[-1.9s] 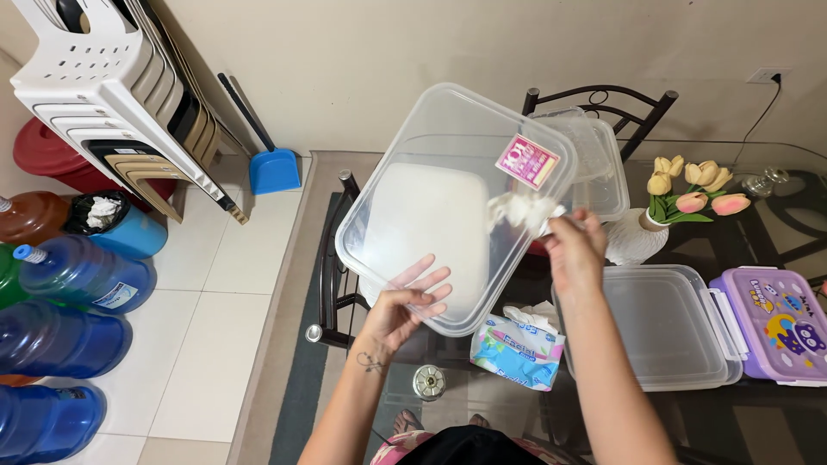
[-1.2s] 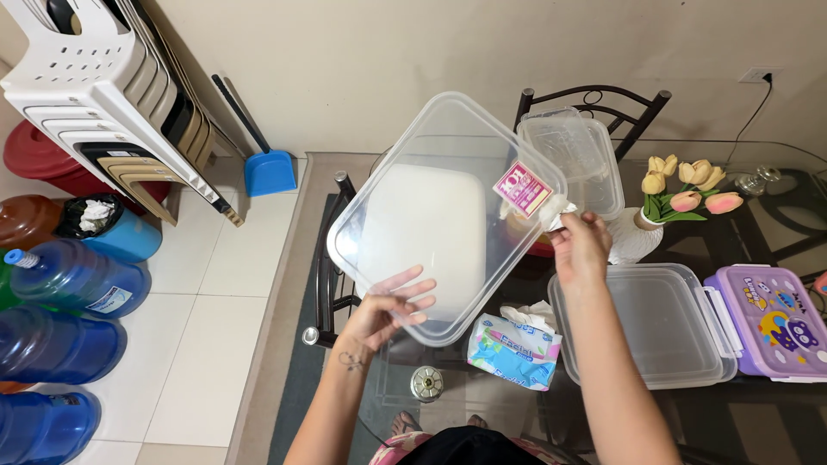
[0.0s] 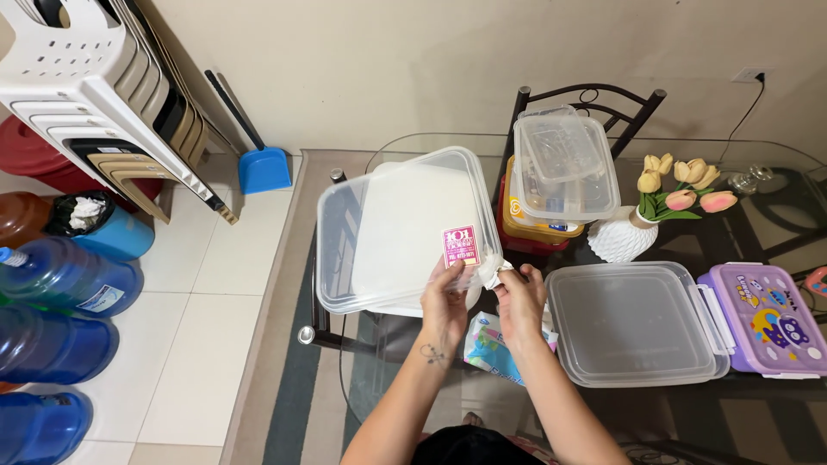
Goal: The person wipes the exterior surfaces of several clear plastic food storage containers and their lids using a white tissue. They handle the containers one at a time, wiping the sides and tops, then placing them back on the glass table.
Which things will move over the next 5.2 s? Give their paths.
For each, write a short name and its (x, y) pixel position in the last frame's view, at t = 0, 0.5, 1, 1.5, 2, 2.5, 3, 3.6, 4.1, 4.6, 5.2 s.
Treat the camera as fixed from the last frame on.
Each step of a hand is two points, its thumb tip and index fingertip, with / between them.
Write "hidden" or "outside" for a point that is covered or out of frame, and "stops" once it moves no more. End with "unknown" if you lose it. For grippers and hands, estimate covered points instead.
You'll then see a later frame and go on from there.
clear plastic lid with pink label: (407, 232) (412, 206) (423, 220) (416, 223) (443, 264) (459, 275) (436, 244) (427, 235) (470, 237) (499, 263) (508, 281)
crumpled white tissue: (492, 270) (493, 258) (519, 233) (510, 261) (510, 260) (528, 224) (519, 226) (575, 196) (466, 238) (443, 240) (444, 225)
left hand: (458, 262)/(458, 246) (443, 284)/(446, 277) (423, 308)/(428, 301) (387, 312)/(394, 305) (381, 344)/(387, 337) (377, 333)/(395, 326) (394, 301)/(387, 257) (369, 296)/(383, 254) (413, 286)/(432, 247) (433, 301)/(452, 253) (438, 302)/(464, 256)
right hand: (503, 271)/(521, 266) (509, 262)/(523, 253) (550, 238)/(566, 233) (539, 261)/(549, 233) (536, 258)/(546, 230) (564, 218)/(582, 198) (540, 230)/(560, 226) (591, 199)/(617, 192) (460, 269)/(453, 249) (458, 248)/(450, 232) (447, 248)/(437, 228)

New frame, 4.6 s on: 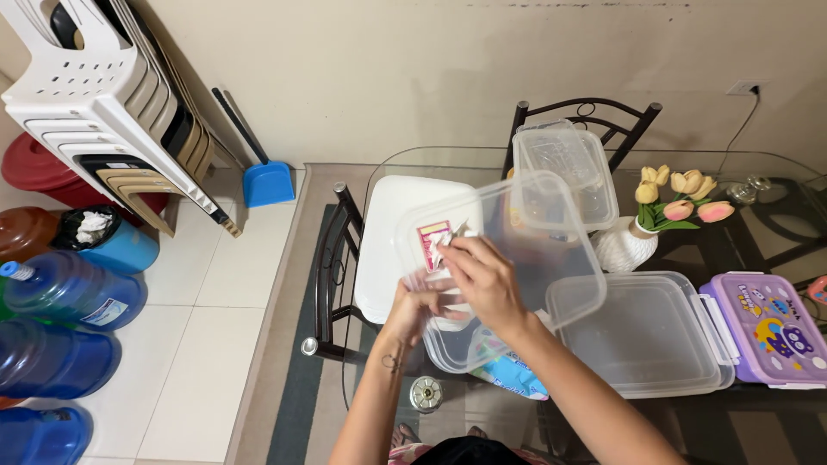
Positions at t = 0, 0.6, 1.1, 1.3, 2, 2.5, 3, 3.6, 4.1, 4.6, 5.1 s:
clear plastic lid with pink label: (501, 269) (510, 285) (501, 287) (508, 291) (496, 275) (437, 227) (416, 202) (417, 213) (443, 230) (409, 245) (421, 241)
crumpled white tissue: (446, 245) (447, 231) (439, 254) (450, 231) (515, 206) (430, 301) (448, 291) (488, 250) (459, 256) (429, 281) (443, 226)
left hand: (437, 306)/(455, 259) (442, 307)/(467, 261) (440, 304)/(460, 271) (441, 313)/(467, 269) (419, 301)/(446, 246) (368, 238)/(398, 223) (359, 239)/(380, 214) (351, 247)/(376, 222) (367, 257)/(393, 234) (336, 275)/(360, 255) (340, 272)/(368, 250)
right hand: (461, 254)/(453, 238) (450, 253)/(441, 233) (443, 268)/(433, 253) (452, 245)/(443, 231) (511, 220)/(506, 204) (429, 326)/(420, 316) (451, 311)/(440, 303) (489, 275)/(481, 264) (464, 273)/(458, 264) (437, 296)/(425, 287) (445, 244)/(436, 232)

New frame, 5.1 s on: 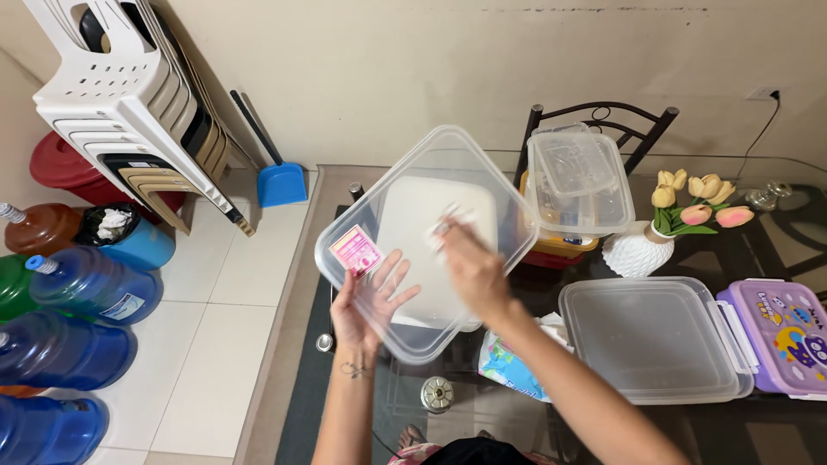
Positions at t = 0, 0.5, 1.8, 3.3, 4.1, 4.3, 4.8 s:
clear plastic lid with pink label: (428, 243) (454, 254) (419, 242) (479, 273) (471, 258) (474, 257) (464, 277)
crumpled white tissue: (450, 227) (505, 176) (536, 275) stops
white tissue: (550, 325) (550, 325) (550, 325) (509, 177) (605, 209) (529, 220) (485, 230)
left hand: (347, 272)/(375, 251) (370, 262)/(400, 246) (347, 261)/(372, 246) (414, 310)/(434, 264) (370, 277)/(408, 246) (410, 295)/(430, 241) (401, 324)/(426, 249)
right hand: (451, 246)/(442, 234) (494, 201)/(487, 182) (533, 317)/(545, 298) (514, 173)/(516, 159) (616, 170)/(599, 194) (534, 208)/(543, 194) (493, 235)/(482, 208)

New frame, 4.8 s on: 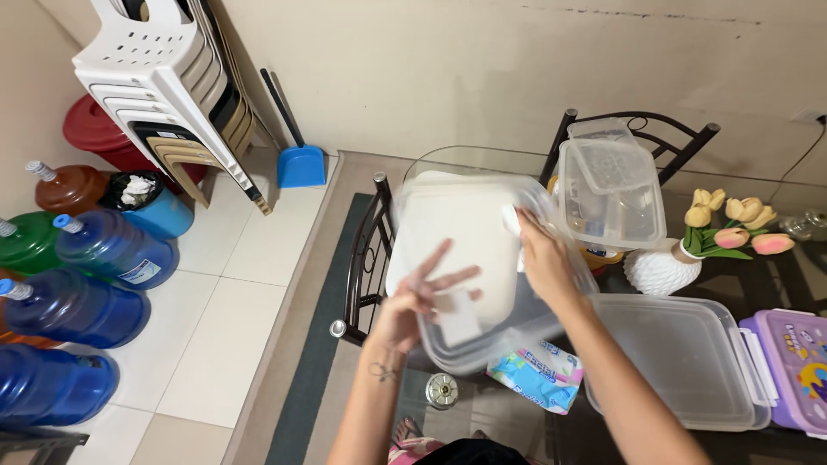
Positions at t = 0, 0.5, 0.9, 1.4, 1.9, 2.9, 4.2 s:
clear plastic lid with pink label: (491, 274) (525, 264) (655, 241) (706, 292) (675, 370) (683, 365) (683, 365)
plain clear plastic lid: (452, 248) (452, 248) (452, 248) (452, 248) (452, 248) (452, 248) (439, 195)
white tissue: (514, 230) (524, 224) (554, 295) (611, 380) (640, 449) (586, 337) (569, 275)
left hand: (420, 314)/(450, 243) (426, 319)/(462, 271) (450, 303)/(473, 226) (595, 370)/(608, 306) (505, 316)/(500, 282) (501, 329)/(496, 294) (300, 250)/(322, 223)
right hand: (518, 237)/(508, 207) (538, 239)/(522, 207) (570, 295)/(551, 282) (643, 351)/(638, 340) (687, 423)/(679, 429) (574, 316)/(579, 314) (581, 268)/(579, 251)

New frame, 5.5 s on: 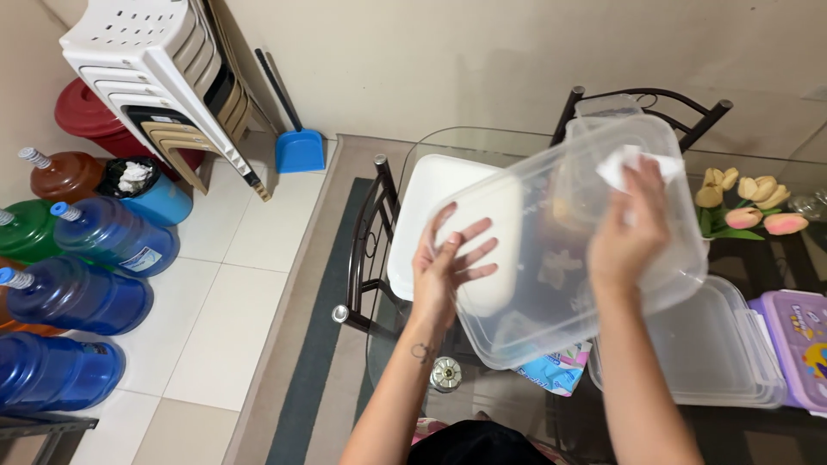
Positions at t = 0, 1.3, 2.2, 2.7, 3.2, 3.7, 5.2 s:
plain clear plastic lid: (565, 242) (493, 227) (499, 223) (541, 252) (546, 242) (497, 239) (464, 247)
white tissue: (633, 168) (529, 249) (529, 300) (674, 220) (579, 135) (553, 192) (449, 265)
left hand: (455, 233)/(454, 204) (389, 212)/(416, 195) (377, 210)/(408, 200) (403, 215)/(416, 223) (458, 300)/(465, 214) (425, 302)/(417, 213) (393, 256)/(416, 227)
right hand: (619, 195)/(624, 168) (545, 267)/(529, 245) (550, 307)/(540, 299) (704, 231)/(695, 212) (602, 159)/(591, 136) (532, 226)/(538, 189) (466, 289)/(462, 265)

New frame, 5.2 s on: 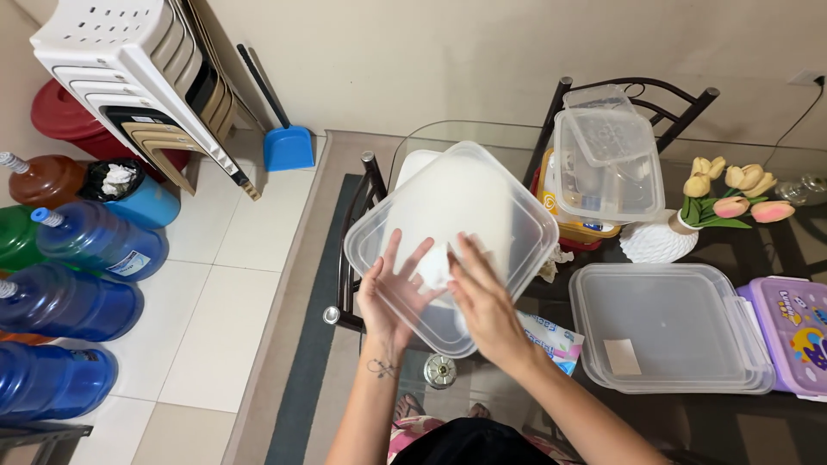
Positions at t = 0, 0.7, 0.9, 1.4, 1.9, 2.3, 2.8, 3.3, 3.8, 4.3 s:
plain clear plastic lid: (451, 247) (491, 261) (499, 273) (436, 243) (457, 241) (459, 242) (453, 241) (454, 223) (490, 237) (482, 240)
white tissue: (435, 266) (431, 242) (514, 182) (486, 246) (476, 228) (501, 233) (447, 234) (459, 247) (425, 249) (409, 273)
left hand: (378, 259)/(401, 228) (399, 250)/(444, 234) (396, 259)/(443, 242) (355, 233)/(385, 229) (530, 271)/(481, 225) (507, 287)/(483, 241) (423, 303)/(431, 288) (429, 308)/(430, 260) (440, 314)/(426, 246) (421, 323)/(414, 236)
right hand: (454, 289)/(449, 265) (455, 258)/(439, 237) (516, 218)/(512, 181) (502, 255)/(495, 239) (499, 241)/(487, 226) (515, 221)/(513, 212) (458, 262)/(454, 244) (494, 279)/(470, 254) (450, 274)/(429, 255) (417, 289)/(412, 281)

